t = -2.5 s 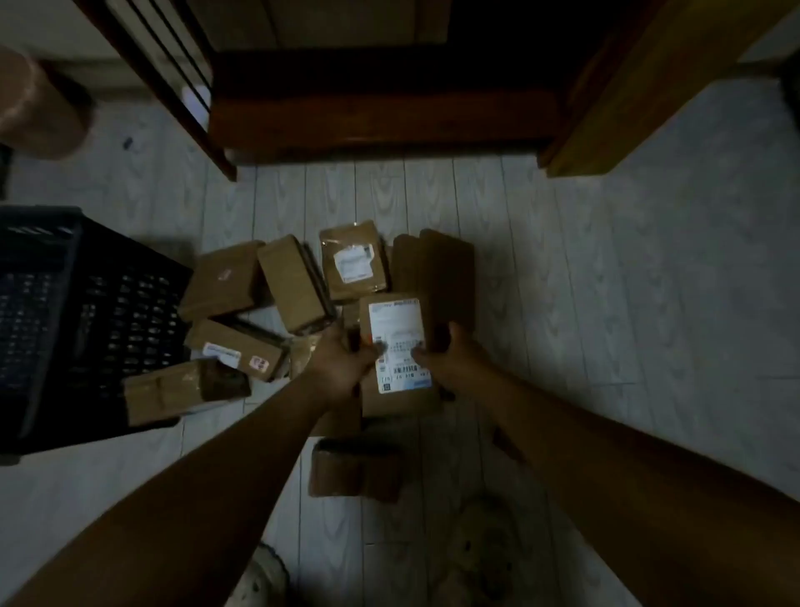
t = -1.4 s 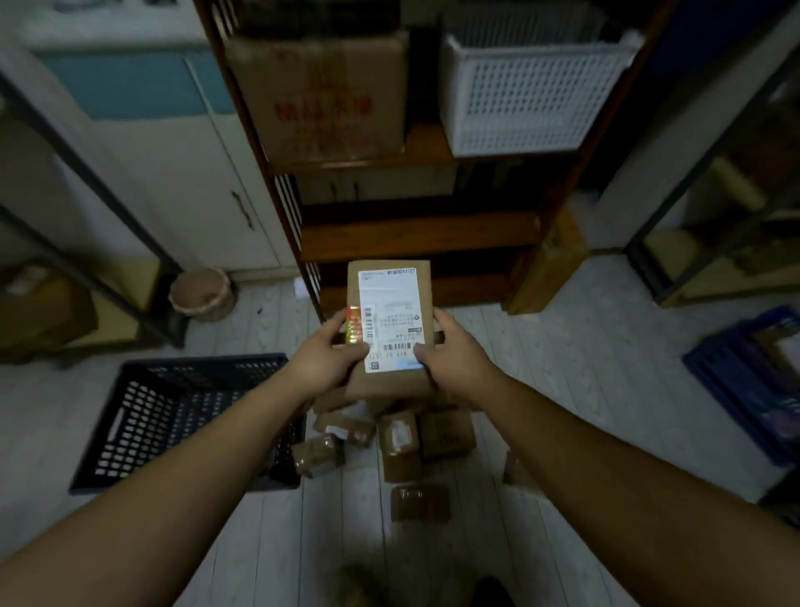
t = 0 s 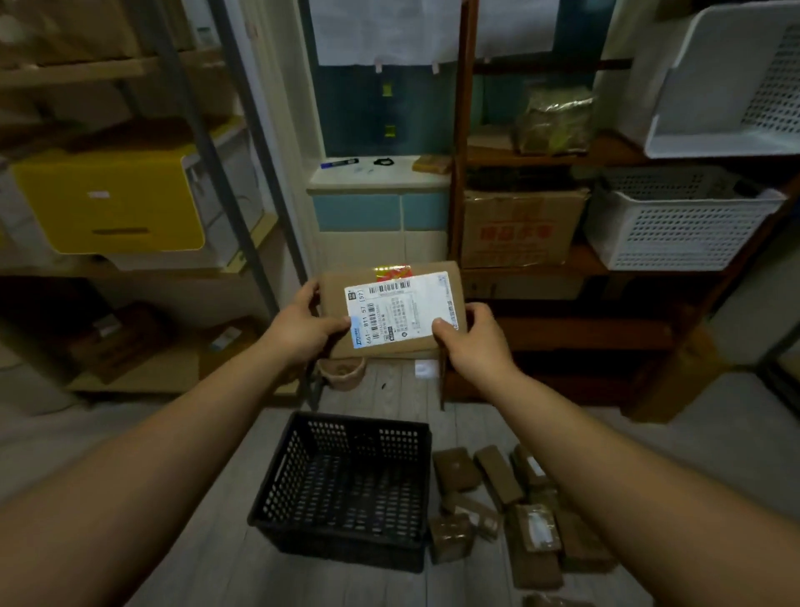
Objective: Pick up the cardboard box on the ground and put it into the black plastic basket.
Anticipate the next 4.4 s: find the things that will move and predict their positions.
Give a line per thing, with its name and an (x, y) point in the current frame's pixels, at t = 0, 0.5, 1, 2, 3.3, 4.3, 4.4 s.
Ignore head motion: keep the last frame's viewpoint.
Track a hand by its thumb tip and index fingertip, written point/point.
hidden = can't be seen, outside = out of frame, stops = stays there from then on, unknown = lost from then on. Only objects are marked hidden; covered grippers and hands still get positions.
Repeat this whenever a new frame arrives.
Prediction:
cardboard box with white label and red tape: (392, 309) (329, 324) (325, 374) (330, 469) stops
left hand: (349, 318)/(325, 274) (300, 332)/(286, 294) (305, 379)/(302, 356) (316, 477)/(317, 459) (269, 422)/(269, 395) (620, 531)/(601, 446) (669, 562)/(646, 474)
right hand: (437, 316)/(458, 300) (354, 337)/(365, 309) (339, 389)/(367, 359) (340, 480)/(358, 460) (329, 426)/(344, 408) outside outside

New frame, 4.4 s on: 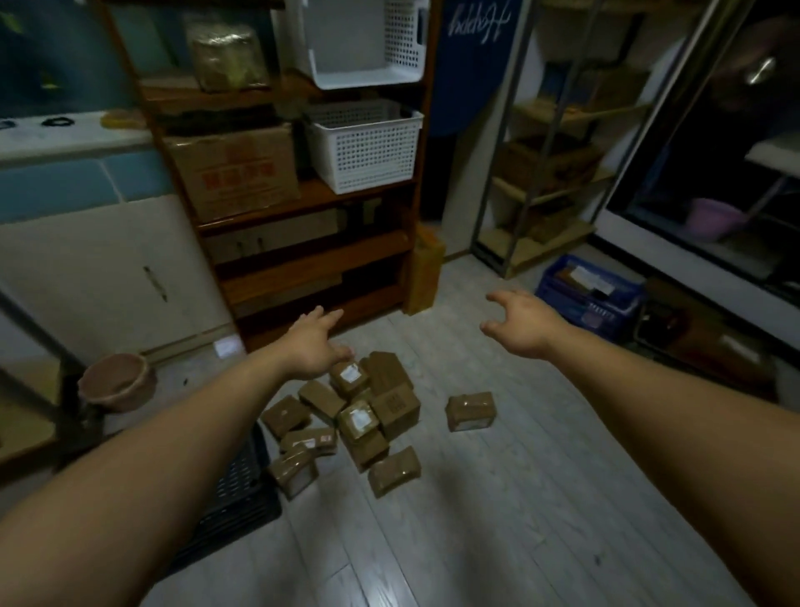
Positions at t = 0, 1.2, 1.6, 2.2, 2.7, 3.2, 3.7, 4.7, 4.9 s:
cardboard box with label and blue scribble: (471, 412) (471, 412) (471, 412) (465, 404) (448, 316) (437, 219) (345, 215) (17, 301) outside
left hand: (354, 348)/(339, 306) (466, 352)/(439, 343) (469, 400)/(446, 396) (462, 408)/(451, 403) (446, 322)/(433, 314) (430, 213)/(412, 211) (337, 221)/(311, 197) outside outside
right hand: (479, 318)/(490, 287) (512, 335)/(507, 326) (498, 384)/(493, 378) (483, 399)/(484, 381) (480, 306)/(475, 282) (468, 199)/(464, 172) (384, 200)/(379, 164) (54, 304)/(52, 255) (25, 312)/(33, 256)

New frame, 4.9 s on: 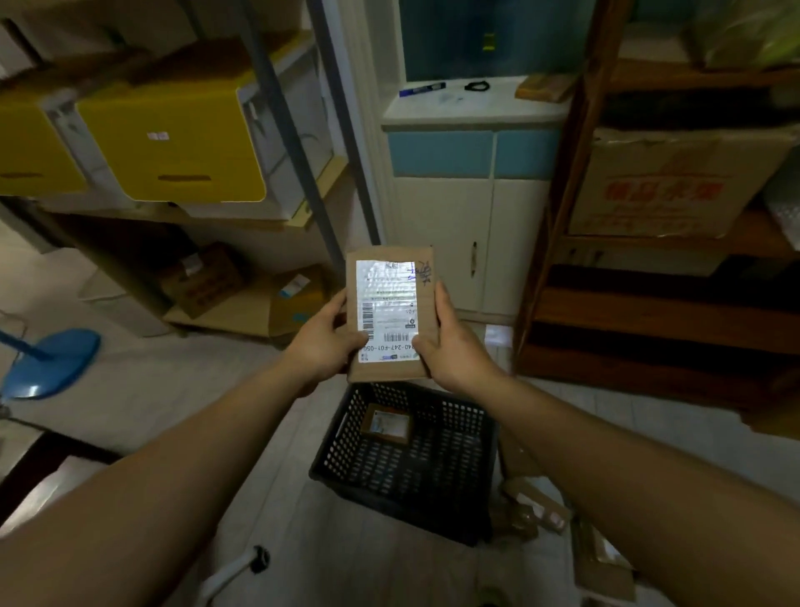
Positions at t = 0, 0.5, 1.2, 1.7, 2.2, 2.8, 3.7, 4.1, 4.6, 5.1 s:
cardboard box with label and blue scribble: (391, 313) (344, 357) (368, 449) (362, 454) stops
left hand: (368, 334)/(352, 282) (320, 364)/(331, 326) (359, 457)/(363, 431) (359, 475)/(366, 449) (354, 470)/(360, 454) (315, 445)/(315, 411) outside/(502, 507) outside outside (778, 567)/(744, 531)
right hand: (411, 335)/(439, 275) (350, 369)/(372, 332) (372, 457)/(385, 433) (364, 464)/(376, 443) (371, 468)/(381, 451) (355, 445)/(381, 416) outside outside outside outside

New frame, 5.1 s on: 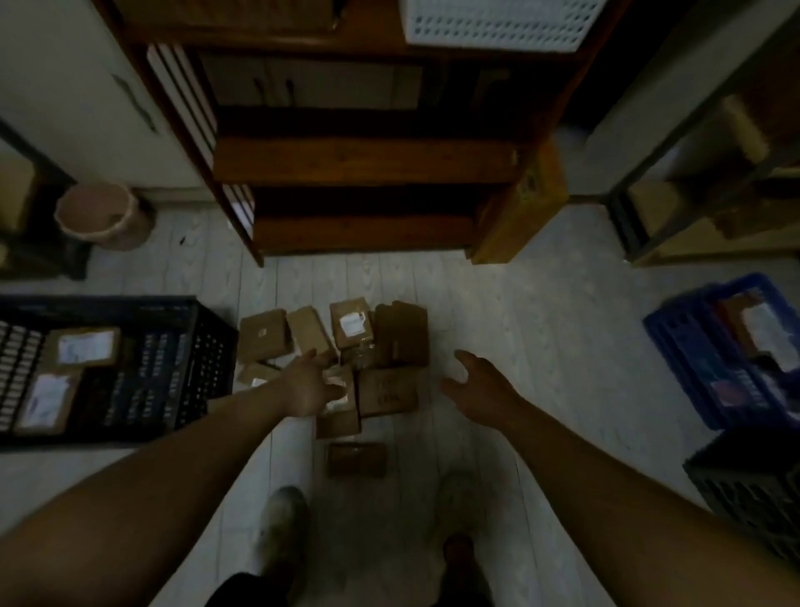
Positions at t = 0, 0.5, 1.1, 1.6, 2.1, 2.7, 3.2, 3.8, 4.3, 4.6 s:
square cardboard box with printed Chinese characters: (388, 390) (388, 390) (389, 390) (394, 390) (320, 349) outside outside outside outside (35, 387)
left hand: (344, 391)/(337, 365) (381, 392)/(370, 357) (373, 388)/(367, 366) (378, 379)/(368, 372) (271, 383)/(258, 344) outside unknown
right hand: (438, 376)/(448, 357) (419, 384)/(426, 362) (403, 390)/(416, 369) (409, 390)/(424, 358) (360, 381)/(390, 340) outside/(75, 242) outside outside outside (45, 400)/(77, 368)

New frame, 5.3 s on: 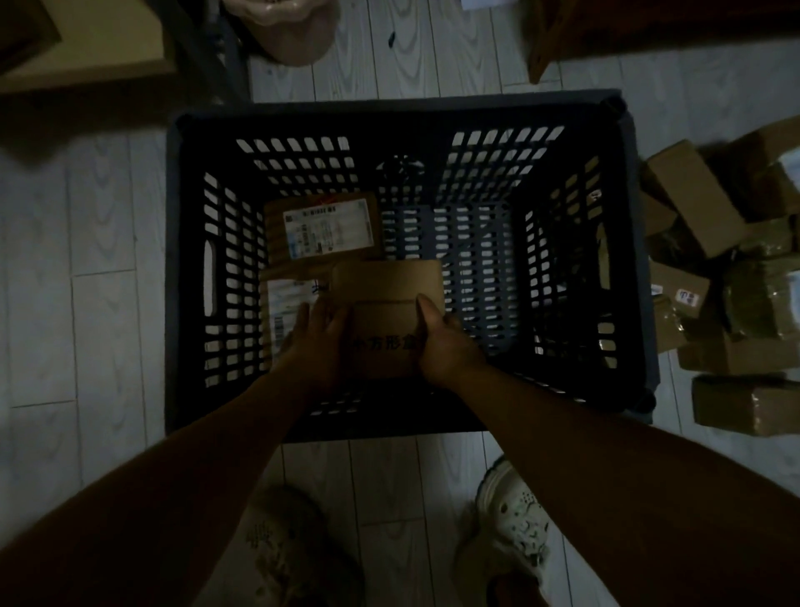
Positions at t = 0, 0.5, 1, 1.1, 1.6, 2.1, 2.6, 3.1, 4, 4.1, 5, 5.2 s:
square cardboard box with printed Chinese characters: (386, 319) (399, 309) (384, 317) stops
taped cardboard box with torn white label: (772, 166) (772, 166) (772, 166) (772, 166) (772, 166) (772, 166) (772, 166) (772, 166) (772, 166) (772, 166) (788, 163) outside
left hand: (360, 362)/(341, 295) (374, 360)/(344, 283) (354, 356)/(340, 301) (351, 352)/(340, 301) (296, 446)/(227, 303) unknown
right hand: (414, 345)/(422, 291) (430, 342)/(439, 284) (409, 321)/(421, 296) (412, 341)/(420, 296) (566, 369)/(582, 235) unknown

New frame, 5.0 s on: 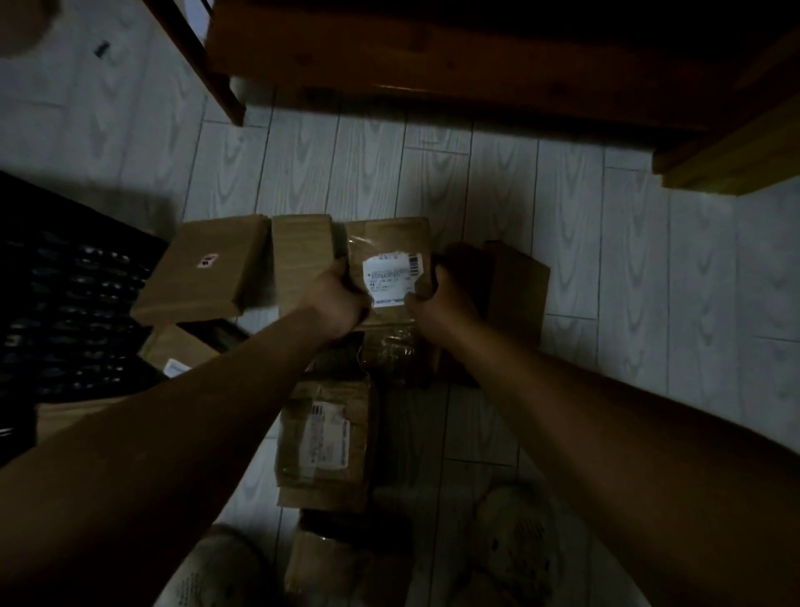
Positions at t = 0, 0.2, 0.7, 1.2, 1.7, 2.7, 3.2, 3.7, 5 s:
taped cardboard box with torn white label: (390, 272) (381, 258) hidden hidden hidden hidden outside outside outside
left hand: (372, 295)/(367, 269) (353, 287)/(340, 239) unknown
right hand: (405, 294)/(430, 263) (404, 284)/(435, 241) unknown

